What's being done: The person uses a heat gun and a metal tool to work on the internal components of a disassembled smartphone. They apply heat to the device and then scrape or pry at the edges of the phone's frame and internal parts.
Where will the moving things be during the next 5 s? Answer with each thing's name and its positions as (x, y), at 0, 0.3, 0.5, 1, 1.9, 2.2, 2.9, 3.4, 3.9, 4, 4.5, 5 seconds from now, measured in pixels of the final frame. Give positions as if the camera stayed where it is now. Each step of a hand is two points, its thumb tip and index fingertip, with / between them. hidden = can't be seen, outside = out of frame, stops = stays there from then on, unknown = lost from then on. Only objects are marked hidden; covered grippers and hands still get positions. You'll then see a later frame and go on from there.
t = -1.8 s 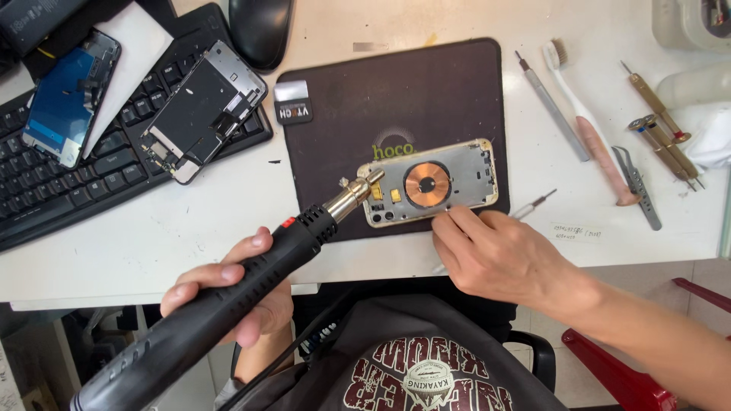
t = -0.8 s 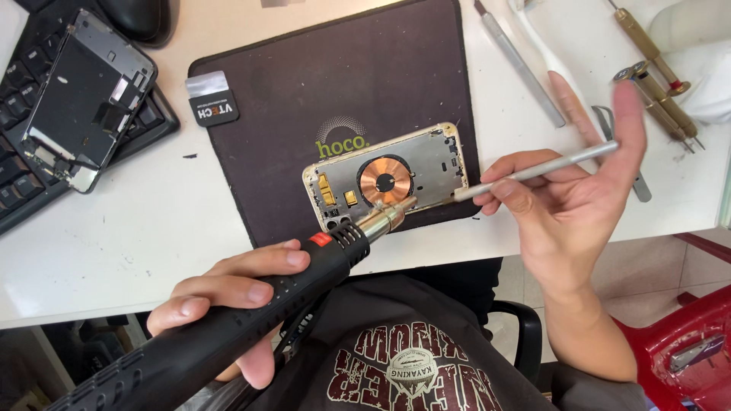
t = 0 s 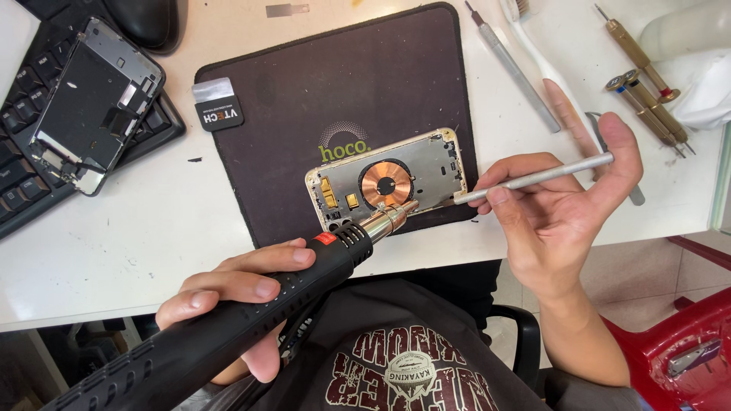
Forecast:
black heat gun with metal nozzle: (242, 311) (238, 314) (235, 317) (232, 318) (246, 315) (241, 322) (225, 339) (251, 341) outside hidden outside outside
silver metal scraping tool: (525, 182) (525, 185) (524, 196) (520, 179) (562, 214) (566, 209) (524, 168) (565, 199) (638, 364) (598, 331) (574, 302) (582, 266)
left hand: (260, 363)/(208, 284) (263, 363)/(207, 281) (257, 365)/(203, 287) (257, 366)/(203, 291) (264, 369)/(216, 292) (263, 371)/(210, 294) (264, 358)/(196, 291) (276, 362)/(209, 308) (576, 372)/(620, 389) (588, 348)/(629, 371) (551, 285)/(627, 300) (535, 231)/(551, 206)
right hand: (496, 184)/(613, 121) (489, 188)/(615, 121) (487, 186)/(600, 124) (485, 181)/(577, 128) (537, 204)/(632, 212) (546, 199)/(638, 205) (520, 163)/(570, 180) (587, 196)/(644, 198) (648, 362)/(625, 333) (601, 343)/(571, 321) (608, 279)/(591, 267) (592, 237)/(576, 239)

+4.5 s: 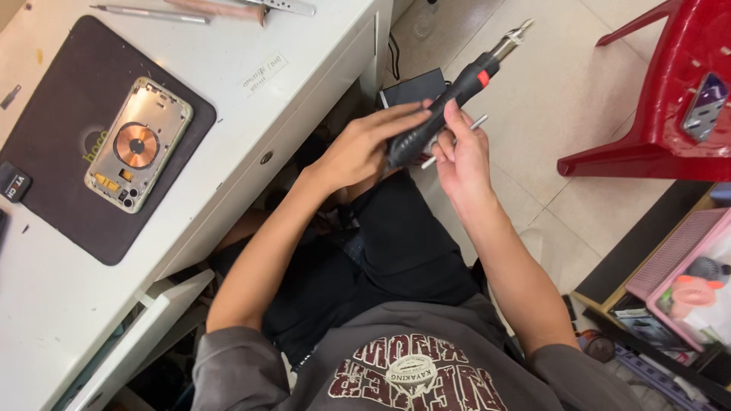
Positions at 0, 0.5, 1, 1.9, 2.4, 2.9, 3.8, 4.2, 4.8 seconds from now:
black heat gun with metal nozzle: (455, 97) (429, 69) (433, 113) (433, 112) (454, 111) (459, 106) (474, 147) stops
silver metal scraping tool: (452, 143) (448, 105) (450, 113) (452, 122) (468, 128) (470, 123) (605, 176) (563, 199) (473, 151)
left hand: (389, 148)/(432, 112) (393, 109)/(390, 78) (382, 128)/(385, 120) (431, 108)/(424, 111) (433, 71)/(429, 18) (461, 23)/(465, 9) (395, 199)/(387, 187) (333, 219)/(328, 205) (177, 158)/(143, 114)
right hand: (458, 101)/(442, 102) (425, 76)/(424, 88) (441, 91)/(437, 103) (428, 114)/(443, 117) (455, 107)/(459, 107) (458, 106)/(464, 102) (614, 141)/(610, 135) (563, 180)/(556, 177) (496, 148)/(475, 151)

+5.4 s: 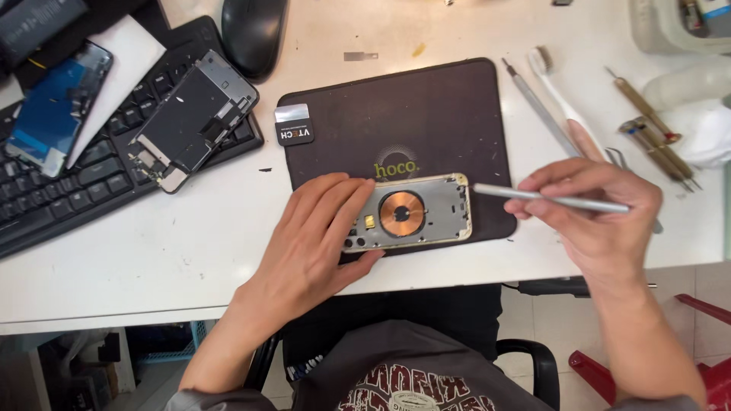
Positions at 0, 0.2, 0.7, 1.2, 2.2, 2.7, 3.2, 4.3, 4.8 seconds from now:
silver metal scraping tool: (546, 199) (529, 209) (498, 211) (509, 202) (560, 232) (539, 222) (501, 243) (506, 254) (515, 262)
phone frame with copper coil: (402, 213) (368, 228) (364, 234) (362, 233) (373, 245) (374, 242) (371, 248) (365, 253) (365, 254)
left hand: (375, 255)/(366, 180) (373, 290)/(349, 213) (390, 293)/(356, 221) (421, 277)/(403, 219) (340, 310)/(317, 279) (365, 292)/(369, 272) (380, 295)/(361, 236) (375, 292)/(352, 224) (378, 299)/(355, 230)
right hand: (533, 199)/(544, 193) (516, 217)/(530, 208) (490, 214)/(488, 202) (501, 208)/(503, 202) (583, 241)/(581, 221) (567, 226)/(532, 234) (486, 233)/(541, 181) (481, 250)/(544, 220) (483, 258)/(553, 229)

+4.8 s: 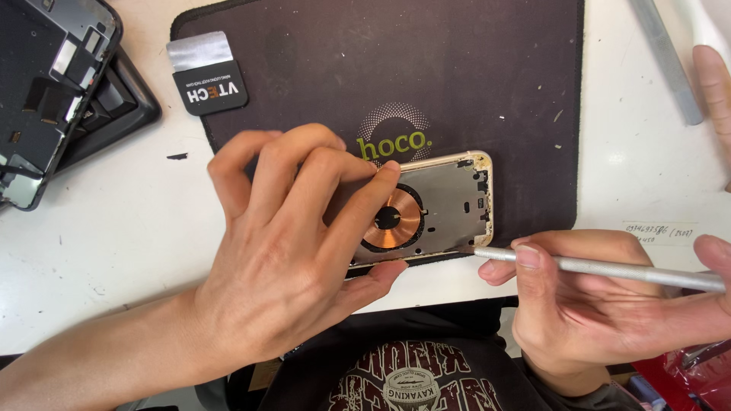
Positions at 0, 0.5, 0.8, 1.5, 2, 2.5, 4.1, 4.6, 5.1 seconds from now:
silver metal scraping tool: (594, 267) (591, 272) (597, 268) (585, 269) (587, 253) (590, 244) outside outside outside
left hand: (393, 280)/(388, 178) (396, 282)/(388, 184) (397, 282)/(386, 180) (399, 280)/(343, 98) (404, 279)/(361, 99) (411, 268)/(389, 101) unknown
right hand: (540, 248)/(684, 240) (537, 248)/(686, 239) (539, 245)/(681, 228) (507, 240)/(539, 231) (526, 235)/(679, 209) (537, 226)/(659, 204) outside outside outside

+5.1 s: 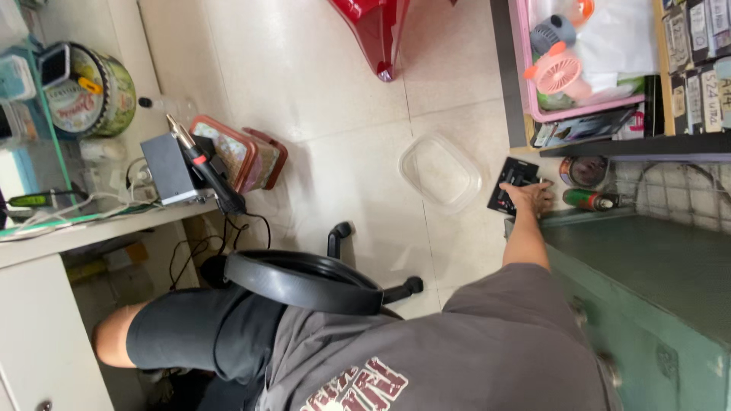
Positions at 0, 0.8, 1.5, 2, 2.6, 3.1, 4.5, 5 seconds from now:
silver metal scraping tool: (537, 191) (350, 257) outside outside outside outside outside outside
black iFixes phone clamp: (516, 188) (156, 403) outside outside outside outside outside outside
left hand: (141, 381)/(120, 380) outside outside outside outside outside outside outside
right hand: (491, 183)/(562, 179) (327, 323)/(258, 235) outside outside outside outside outside outside

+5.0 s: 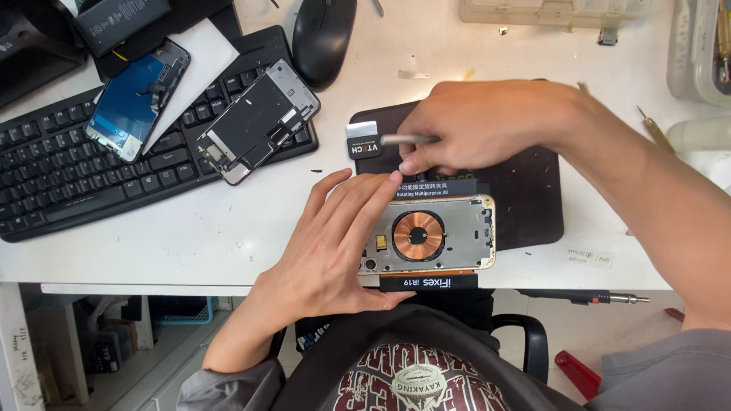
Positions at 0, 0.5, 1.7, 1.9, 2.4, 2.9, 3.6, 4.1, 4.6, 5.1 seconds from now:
silver metal scraping tool: (428, 139) (439, 143) (441, 140) (432, 144) (431, 138) (431, 144) (437, 158) (445, 151) (444, 160) (422, 152)
phone frame with copper coil: (419, 235) (420, 235) (423, 234) (424, 237) (425, 235) (426, 240) (436, 250) stops
black iFixes phone clamp: (428, 235) (429, 235) (432, 234) (433, 237) (434, 236) (435, 239) (444, 249) stops
left hand: (402, 299)/(392, 173) (407, 301)/(383, 177) (414, 296)/(404, 168) (412, 302)/(402, 165) (416, 303)/(411, 166) (414, 299)/(421, 173) (424, 309)/(421, 185) (427, 307)/(426, 182) (426, 309)/(423, 184) (424, 318)/(421, 187)
right hand: (399, 175)/(425, 167) (424, 177)/(408, 174) (406, 177)/(411, 172) (404, 175)/(438, 173) (414, 176)/(430, 173) (417, 178)/(444, 175) (422, 183)/(449, 178) (426, 184)/(440, 182) (421, 186)/(438, 172) (435, 181)/(461, 174)

